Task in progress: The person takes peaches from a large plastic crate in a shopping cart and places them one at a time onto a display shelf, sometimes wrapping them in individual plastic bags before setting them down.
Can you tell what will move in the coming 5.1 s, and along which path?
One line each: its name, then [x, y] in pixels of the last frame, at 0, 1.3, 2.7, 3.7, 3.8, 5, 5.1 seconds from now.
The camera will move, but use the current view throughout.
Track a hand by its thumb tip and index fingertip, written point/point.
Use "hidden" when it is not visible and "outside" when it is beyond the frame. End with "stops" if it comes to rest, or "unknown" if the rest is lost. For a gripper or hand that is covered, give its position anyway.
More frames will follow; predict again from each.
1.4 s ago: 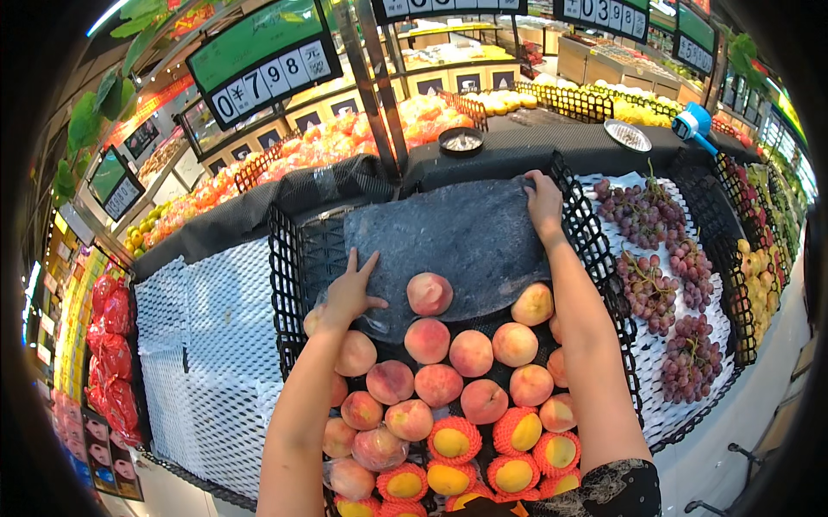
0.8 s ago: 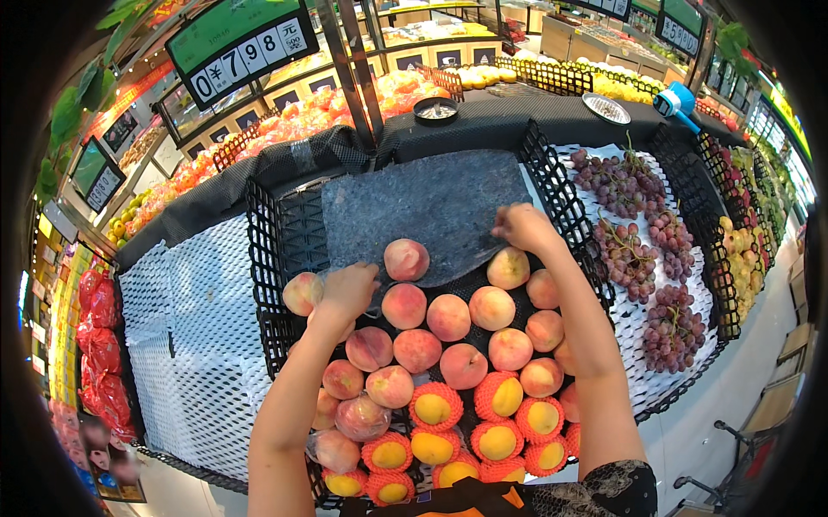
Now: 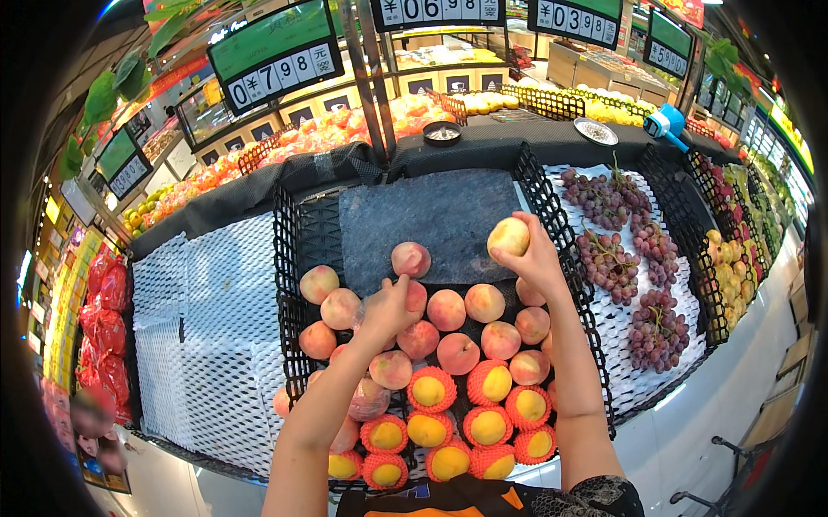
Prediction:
yellowish peach: [508, 238] [498, 270] stops
pink peach: [410, 296] [380, 321] hidden hidden hidden hidden hidden
small clear plastic bag: hidden [355, 396] outside hidden hidden hidden hidden
left hand: [416, 311]/[406, 284] [280, 365]/[336, 332] outside unknown
right hand: [498, 253]/[518, 217] [373, 404]/[348, 373] outside outside outside unknown

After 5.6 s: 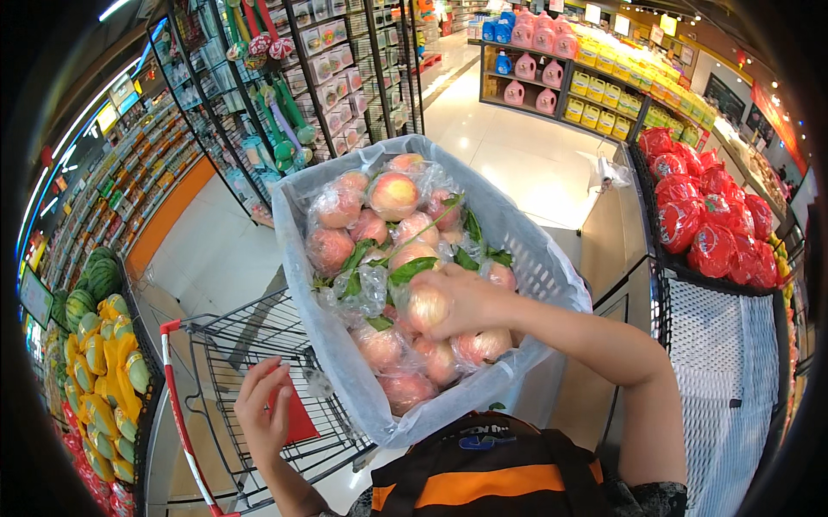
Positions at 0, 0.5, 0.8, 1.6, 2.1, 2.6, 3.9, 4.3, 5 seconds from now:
large pale yellow peach: [428, 305] [590, 356] [591, 375] [648, 412] [644, 404] [629, 420] [659, 463] [632, 516] [634, 508]
clear plastic peach bag: [426, 305] [589, 351] [590, 369] [648, 414] [643, 407] [640, 427] [660, 432] [642, 434] [618, 424]
left hand: [290, 390]/[286, 370] [500, 476]/[502, 410] [584, 414]/[575, 343] [643, 396]/[641, 395] [639, 395]/[637, 394] [624, 387]/[633, 413] [650, 416]/[662, 424] [638, 402]/[645, 413] [614, 403]/[620, 413]
right hand: [431, 332]/[416, 275] [603, 399]/[579, 308] [577, 403]/[603, 347] [673, 417]/[663, 420] [649, 421]/[647, 428] [666, 426]/[663, 440] [662, 472]/[657, 454] [636, 503]/[631, 509] [621, 503]/[639, 504]

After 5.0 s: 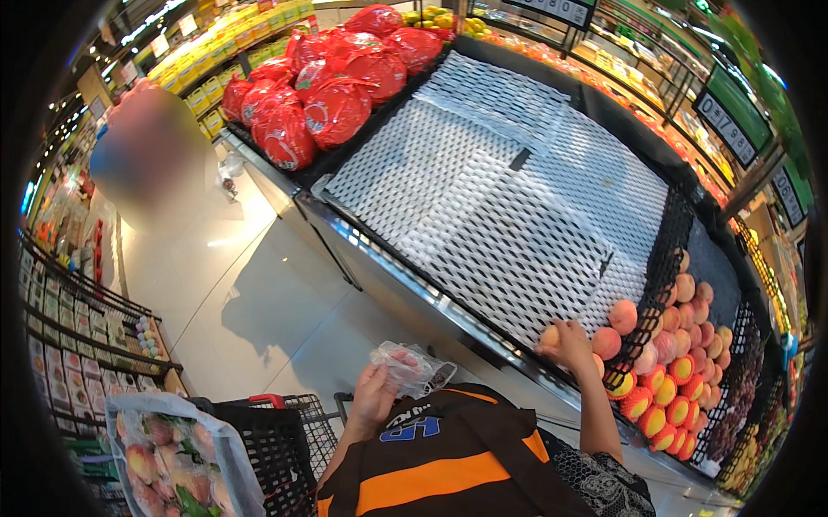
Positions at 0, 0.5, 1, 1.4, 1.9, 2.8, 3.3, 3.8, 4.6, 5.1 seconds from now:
clear plastic peach bag: [410, 368] [379, 373] [364, 508] outside hidden hidden hidden hidden hidden hidden
pale pink peach: [226, 498] [226, 498] [226, 498] [226, 498] [240, 492] [189, 515] [269, 465] [314, 434] [336, 439] [321, 424]
clear plastic peach bag: hidden [231, 498] [231, 498] [231, 498] [242, 489] [191, 507] [265, 454] [312, 425] [336, 429] [328, 416]
left hand: [382, 363]/[402, 354] [365, 382]/[375, 363] outside/[357, 516] outside outside outside [297, 492]/[256, 442] [325, 474]/[302, 404] [333, 451]/[321, 407] [336, 420]/[308, 403]
right hand: [538, 349]/[556, 322] [400, 388]/[373, 349] [358, 375]/[345, 370] [231, 477]/[205, 473] [258, 504]/[232, 489] [164, 483]/[166, 478] [229, 419]/[219, 398] [311, 420]/[316, 408] [314, 403]/[323, 405] [335, 416]/[334, 396]

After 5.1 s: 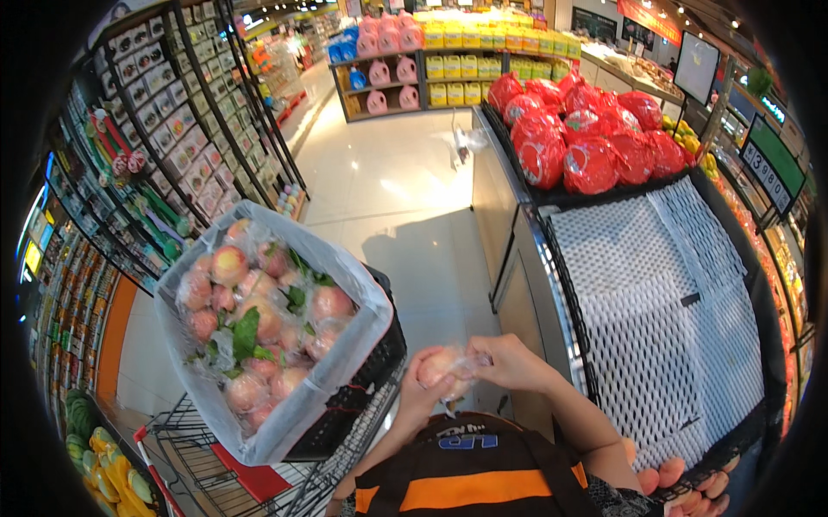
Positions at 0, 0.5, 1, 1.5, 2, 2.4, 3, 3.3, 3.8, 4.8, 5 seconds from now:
pale pink peach: [442, 371] [431, 379] [422, 381] [421, 371] [440, 370] [443, 375] [450, 367] [474, 359] [564, 255] [564, 211] [560, 208]
clear plastic peach bag: [452, 370] [438, 380] [429, 380] [427, 363] [448, 364] [458, 370] [445, 370] [453, 355] [453, 359] [316, 508] [261, 495]
left hand: [454, 378]/[440, 350] [441, 381]/[436, 357] [418, 388]/[421, 358] [400, 378]/[418, 350] [441, 373]/[430, 347] [428, 376]/[437, 354] [425, 357]/[447, 341] [442, 349]/[451, 332] [419, 358]/[435, 350] [298, 512]/[300, 501] [250, 503]/[240, 491]
right hand: [466, 373]/[477, 359] [459, 385]/[470, 378] [449, 381]/[467, 371] [463, 346]/[457, 345] [469, 344]/[461, 346] [488, 344]/[479, 347] [489, 362]/[492, 331] [479, 368]/[481, 329] [569, 251]/[574, 247] [562, 221]/[563, 198] [564, 220]/[557, 193]

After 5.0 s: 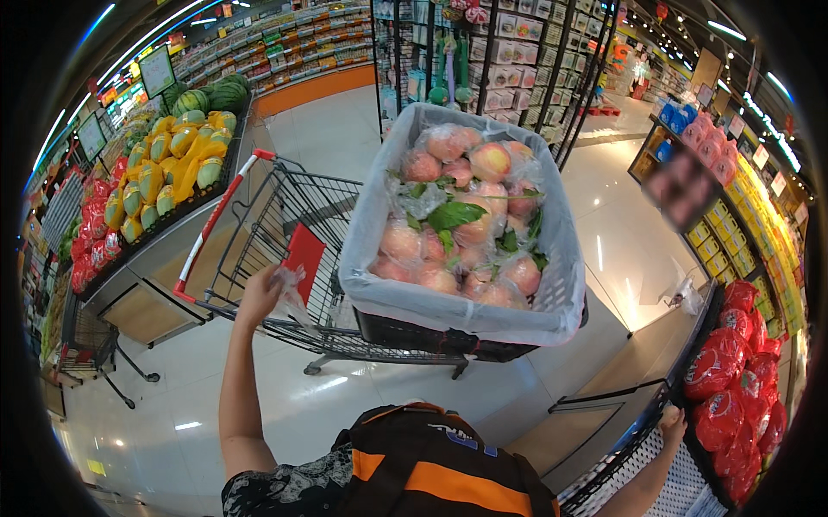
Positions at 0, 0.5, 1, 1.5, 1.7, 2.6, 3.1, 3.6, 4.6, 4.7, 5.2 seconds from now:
red and yellow peach: [489, 162] [489, 162] [489, 162] [489, 162] [489, 162] [515, 146] [491, 362] [502, 393] [629, 463] [647, 462] [648, 444]
clear plastic peach bag: [489, 162] [489, 162] [489, 162] [489, 162] [489, 162] [525, 146] [529, 363] [496, 432] [502, 443] [495, 431] [412, 408]
left hand: [275, 285]/[281, 271] [320, 312]/[327, 269] [332, 258]/[326, 236] [369, 138]/[365, 125] [479, 144]/[488, 132] [502, 175]/[527, 131] [449, 393]/[528, 346] [465, 391]/[534, 362] [498, 442]/[534, 421] [492, 431]/[521, 411] [408, 402]/[429, 396]
right hand: [663, 425]/[683, 404] [669, 389]/[676, 382] [616, 431]/[622, 422] [590, 450]/[597, 444] [585, 449]/[592, 444] [575, 473]/[585, 468] [482, 412]/[534, 368] [558, 438]/[570, 409] [618, 466]/[652, 464] [633, 462]/[669, 464] [654, 441]/[660, 433]

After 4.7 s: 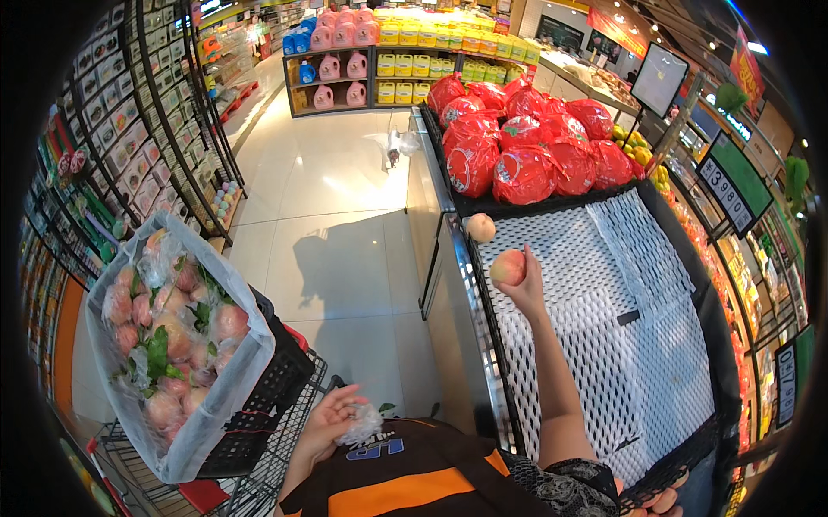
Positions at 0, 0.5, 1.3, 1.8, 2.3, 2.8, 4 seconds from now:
red and yellow peach: [508, 269] [497, 254] [481, 254] stops
clear plastic peach bag: [360, 423] [319, 471] hidden hidden hidden hidden hidden
plastic-wrapped peach with leaf: [169, 337] [169, 337] [169, 337] [169, 337] [169, 337] [170, 337] [81, 367]
loose crumpled clear plastic: hidden hidden [145, 373] hidden hidden hidden [158, 267]
left hand: [359, 426]/[357, 388] [313, 472]/[314, 453] [165, 482]/[142, 464] [197, 352]/[190, 316] [185, 356]/[172, 313] [187, 357]/[178, 303] [71, 378]/[88, 347]
right hand: [497, 285]/[526, 247] [497, 248]/[494, 239] [481, 271]/[485, 242] [449, 327]/[446, 308] [446, 353]/[448, 339] [415, 355]/[412, 340] [166, 284]/[169, 267]

